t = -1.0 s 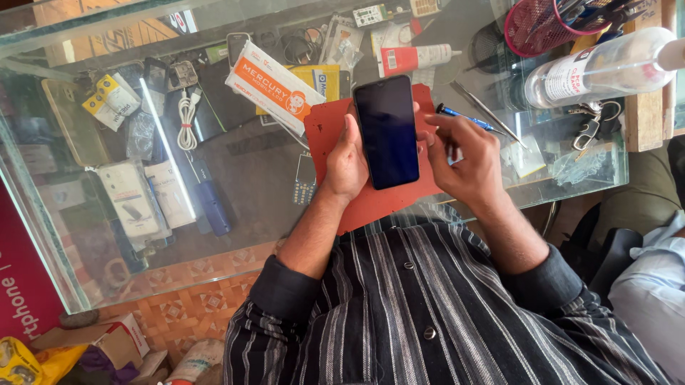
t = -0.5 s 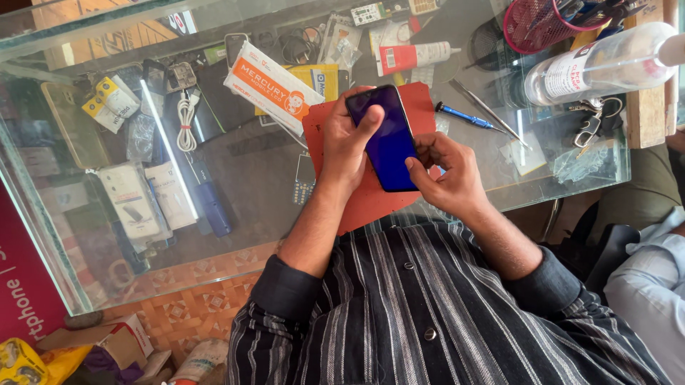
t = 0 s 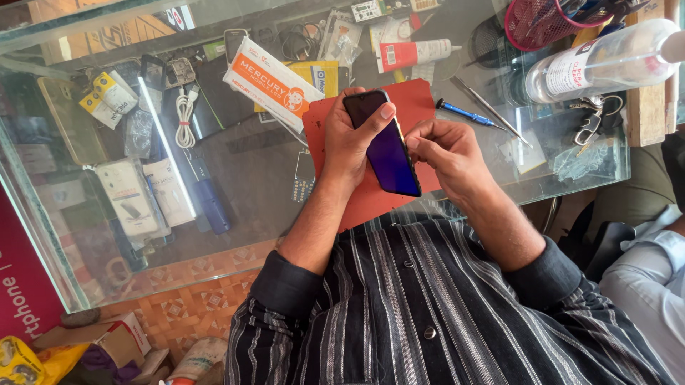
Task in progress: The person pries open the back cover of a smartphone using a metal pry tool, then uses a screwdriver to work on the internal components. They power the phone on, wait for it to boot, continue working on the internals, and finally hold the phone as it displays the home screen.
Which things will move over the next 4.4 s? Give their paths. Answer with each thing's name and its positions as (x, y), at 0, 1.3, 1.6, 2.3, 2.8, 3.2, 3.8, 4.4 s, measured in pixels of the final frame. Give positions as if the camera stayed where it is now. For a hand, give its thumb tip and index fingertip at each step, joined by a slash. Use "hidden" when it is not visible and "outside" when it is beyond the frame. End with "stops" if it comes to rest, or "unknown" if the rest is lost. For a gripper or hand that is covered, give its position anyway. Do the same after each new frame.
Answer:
black smartphone: (383, 143) (395, 141) (387, 149) (385, 147) (385, 145) (386, 144) (393, 126) (409, 148)
left hand: (387, 108)/(369, 92) (380, 151)/(377, 97) (392, 132)/(366, 110) (390, 122)/(364, 109) (390, 120)/(366, 111) (390, 116)/(366, 110) (332, 107)/(368, 87) (375, 143)/(407, 121)
right hand: (414, 141)/(410, 142) (424, 142)/(425, 138) (414, 152)/(411, 151) (409, 145)/(409, 148) (412, 144)/(412, 147) (410, 140)/(413, 145) (434, 115)/(425, 119) (452, 136)/(442, 136)

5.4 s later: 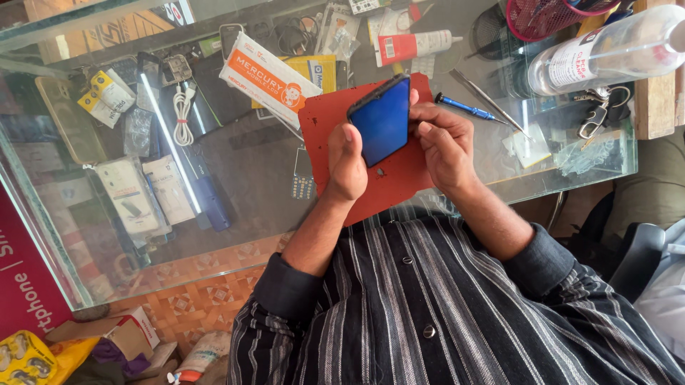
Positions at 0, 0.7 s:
right hand: (426, 126)/(410, 113) (443, 132)/(446, 83)

